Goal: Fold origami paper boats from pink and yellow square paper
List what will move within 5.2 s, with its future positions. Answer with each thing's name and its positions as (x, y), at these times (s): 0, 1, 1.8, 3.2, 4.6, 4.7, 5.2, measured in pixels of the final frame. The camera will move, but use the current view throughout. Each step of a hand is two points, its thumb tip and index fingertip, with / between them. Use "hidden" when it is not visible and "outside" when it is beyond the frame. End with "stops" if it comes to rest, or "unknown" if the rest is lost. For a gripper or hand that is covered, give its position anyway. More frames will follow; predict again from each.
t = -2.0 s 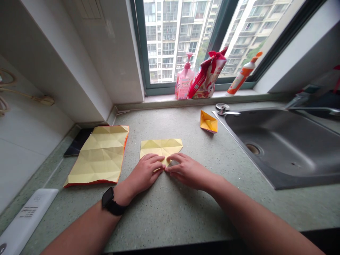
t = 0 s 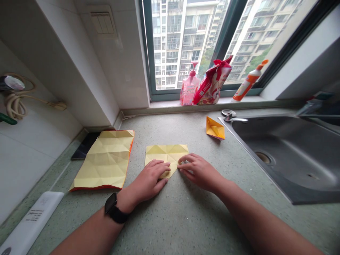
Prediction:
left hand: (167, 180)/(173, 174) (165, 176)/(173, 169) (166, 178)/(172, 171) (145, 170)/(153, 170) (161, 168)/(164, 162) (163, 172)/(168, 169) (167, 181)/(171, 179)
right hand: (181, 170)/(176, 171) (176, 180)/(170, 182) (190, 156)/(188, 157) (177, 172)/(171, 169) (172, 173)/(165, 170) (175, 170)/(167, 168) (175, 171)/(168, 171)

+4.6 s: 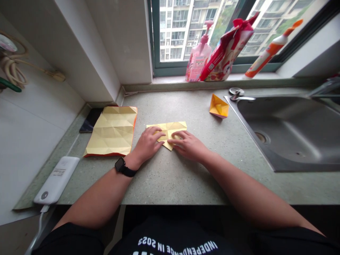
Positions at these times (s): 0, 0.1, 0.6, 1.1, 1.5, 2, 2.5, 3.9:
left hand: (163, 141)/(166, 136) (165, 145)/(170, 142) (168, 152)/(172, 151) (164, 144)/(166, 146) (156, 138)/(158, 138) (151, 135)/(153, 131) (162, 145)/(165, 144) (154, 136)/(153, 130)

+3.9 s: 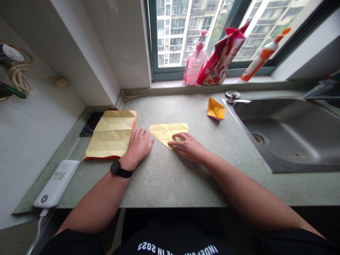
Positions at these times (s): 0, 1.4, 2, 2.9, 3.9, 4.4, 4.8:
folded yellow origami paper: (169, 134) (169, 134) (171, 140) (173, 147) (169, 148) (170, 142) (170, 141)
left hand: (153, 139)/(152, 133) (168, 156)/(173, 154) (158, 147)/(162, 148) (170, 153)/(171, 145) (159, 151)/(161, 152) (157, 141)/(162, 135) (169, 153)/(173, 145)
right hand: (174, 148)/(167, 146) (188, 131)/(185, 126) (177, 147)/(180, 151) (178, 145)/(176, 147) (182, 146)/(174, 145) (183, 140)/(175, 133) (183, 139)/(175, 133)

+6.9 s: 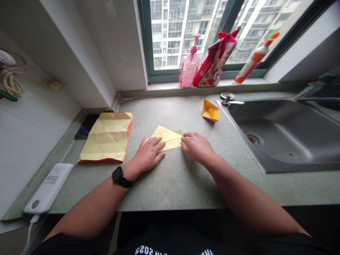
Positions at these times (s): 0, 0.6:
right hand: (182, 143)/(181, 145) (168, 150)/(164, 142)

